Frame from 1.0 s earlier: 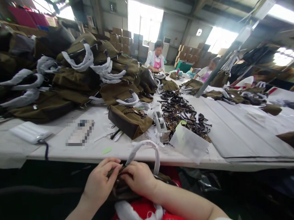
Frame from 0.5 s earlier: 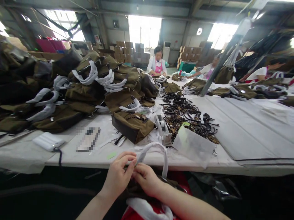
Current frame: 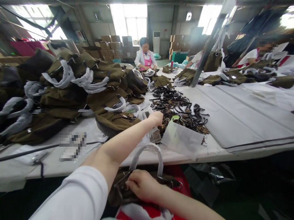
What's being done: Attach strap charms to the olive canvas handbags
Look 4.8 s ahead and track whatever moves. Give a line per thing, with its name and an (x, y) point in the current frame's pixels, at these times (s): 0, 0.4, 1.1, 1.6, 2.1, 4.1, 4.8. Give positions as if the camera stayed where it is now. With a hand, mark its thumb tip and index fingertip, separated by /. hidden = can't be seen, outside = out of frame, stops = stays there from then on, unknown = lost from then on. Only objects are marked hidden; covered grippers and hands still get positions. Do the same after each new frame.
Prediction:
olive canvas handbag with white-wrapped handles: (138, 189) (144, 187) (116, 200) (110, 200) (115, 192) hidden (118, 193)
leopard-pattern charm with braided cord: hidden hidden (106, 174) (96, 180) (90, 183) hidden (93, 153)
coiled black strap: hidden hidden hidden hidden hidden (158, 105) (109, 158)
left hand: (163, 123)/(162, 122) (163, 115)/(161, 116) (103, 164)/(105, 167) (87, 165)/(90, 169) (90, 165)/(89, 171) (159, 109)/(157, 105) (100, 169)/(104, 166)
right hand: (128, 184)/(128, 189) (134, 180)/(134, 185) (113, 192)/(116, 201) (111, 188)/(113, 198) (116, 184)/(118, 193) unknown

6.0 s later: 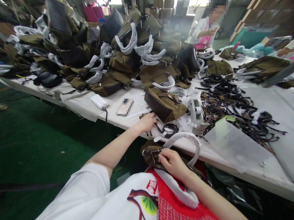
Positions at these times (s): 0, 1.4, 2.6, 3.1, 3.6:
olive canvas handbag with white-wrapped handles: (160, 158) (165, 164) (163, 162) stops
left hand: (153, 125)/(157, 123) (156, 153)/(164, 142) (157, 146)/(155, 151) (158, 152)/(158, 149) (159, 151)/(158, 150)
right hand: (160, 156)/(161, 164) (160, 156)/(161, 163) (164, 155)/(160, 155) (159, 155)/(160, 152) (156, 155)/(159, 152)

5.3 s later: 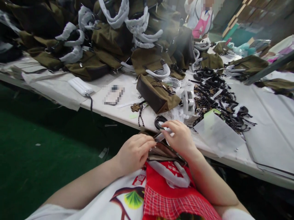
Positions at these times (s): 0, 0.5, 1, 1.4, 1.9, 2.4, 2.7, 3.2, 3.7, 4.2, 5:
olive canvas handbag with white-wrapped handles: (162, 153) (158, 151) (155, 153) (155, 151) (154, 149) (154, 146) (154, 144) (150, 142) (152, 140) (160, 138) (159, 136)
leopard-pattern charm with braided cord: (136, 108) (136, 108) (136, 108) (136, 108) (136, 108) (136, 108) (136, 108) (136, 105) (127, 114) (159, 130) (172, 144)
coiled black strap: (161, 122) (156, 120) (159, 140) (154, 147) hidden hidden hidden hidden hidden hidden hidden
left hand: (150, 151)/(157, 148) (146, 157)/(146, 160) (145, 159)/(150, 155) (141, 159)/(143, 160) (145, 164)/(146, 167) (140, 142)/(139, 143) (143, 130)/(147, 125) (138, 108)/(136, 106) (126, 108)/(129, 109) (157, 126)/(158, 127) (173, 142)/(174, 142)
right hand: (160, 132)/(159, 130) (157, 125)/(157, 123) (161, 159)/(151, 149) (159, 157)/(154, 158) (157, 155)/(155, 155) unknown

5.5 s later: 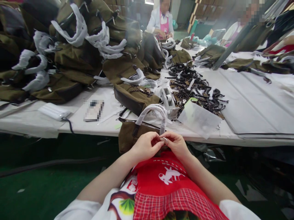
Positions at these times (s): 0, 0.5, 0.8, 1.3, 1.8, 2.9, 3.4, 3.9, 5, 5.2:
olive canvas handbag with white-wrapped handles: (142, 137) (142, 137) (142, 137) (144, 140) (145, 140) (140, 140) (142, 141) (142, 143) (144, 142) (144, 140)
left hand: (164, 142)/(161, 144) (161, 136)/(157, 141) (163, 137)/(159, 142) (164, 132)/(159, 133) (169, 127)/(164, 127) (159, 130)/(158, 132) (159, 139)/(160, 138) (155, 137)/(155, 140) (156, 133)/(155, 132) (155, 137)/(158, 136)
right hand: (161, 140)/(160, 139) (163, 142)/(162, 139) (164, 137)/(163, 141) (169, 143)/(170, 150) (166, 142)/(167, 148) (158, 141)/(159, 144) (160, 141)/(160, 142) (158, 137)/(158, 144) (162, 137)/(161, 136) (163, 137)/(161, 135)

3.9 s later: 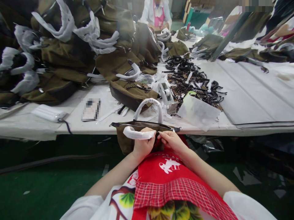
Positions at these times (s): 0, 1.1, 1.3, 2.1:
left hand: (155, 133)/(155, 136) (155, 129)/(155, 128) (156, 133)/(158, 132) (125, 127)/(114, 121)
right hand: (159, 132)/(158, 139) (162, 132)/(161, 131) (163, 132)/(160, 130) (166, 133)/(163, 127)

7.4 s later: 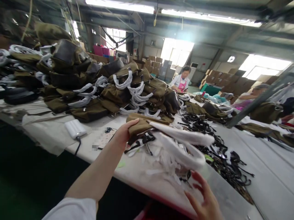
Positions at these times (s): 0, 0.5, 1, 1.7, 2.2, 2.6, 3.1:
olive canvas handbag with white-wrapped handles: (147, 128) outside outside outside (144, 219) outside outside
left hand: (140, 121)/(142, 123) (99, 197)/(97, 196) outside/(122, 215) outside/(134, 216) (135, 194)/(135, 189) (135, 206)/(136, 197) (128, 201)/(133, 194)
right hand: (188, 191)/(192, 171) (165, 218)/(164, 218) outside/(164, 208) outside outside (135, 216)/outside outside

